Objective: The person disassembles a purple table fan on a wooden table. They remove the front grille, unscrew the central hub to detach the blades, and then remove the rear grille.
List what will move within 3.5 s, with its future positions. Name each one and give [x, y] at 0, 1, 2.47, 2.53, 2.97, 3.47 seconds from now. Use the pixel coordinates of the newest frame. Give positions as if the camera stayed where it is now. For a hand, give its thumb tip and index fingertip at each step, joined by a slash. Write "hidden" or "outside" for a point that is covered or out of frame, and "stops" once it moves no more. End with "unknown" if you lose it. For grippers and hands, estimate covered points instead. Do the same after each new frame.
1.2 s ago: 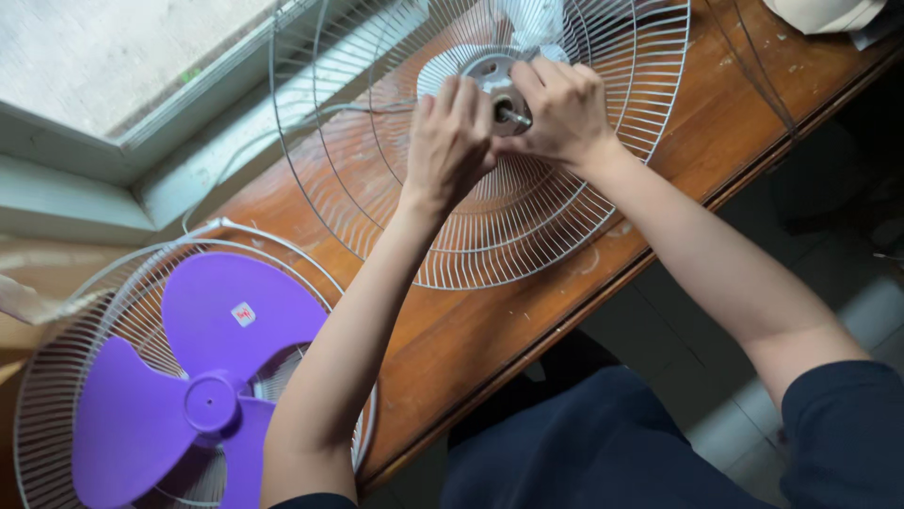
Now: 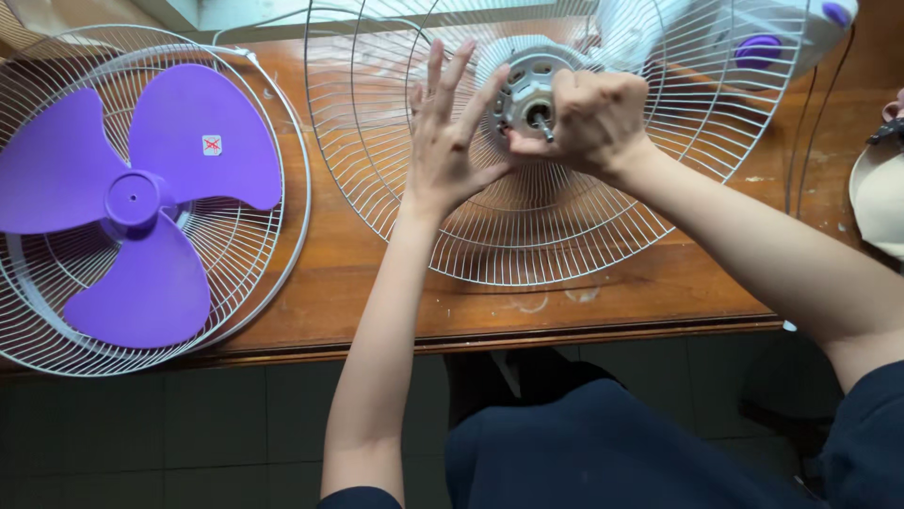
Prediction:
gray plastic grille lock nut: [537, 113] [542, 114] [575, 97] [577, 97] [580, 96] [571, 96]
left hand: [518, 167]/[509, 71] [523, 155]/[493, 56] outside outside outside unknown
right hand: [501, 143]/[568, 113] [510, 151]/[581, 114] [531, 86]/[597, 101] [534, 83]/[595, 97] [539, 92]/[595, 98] [533, 120]/[604, 115]

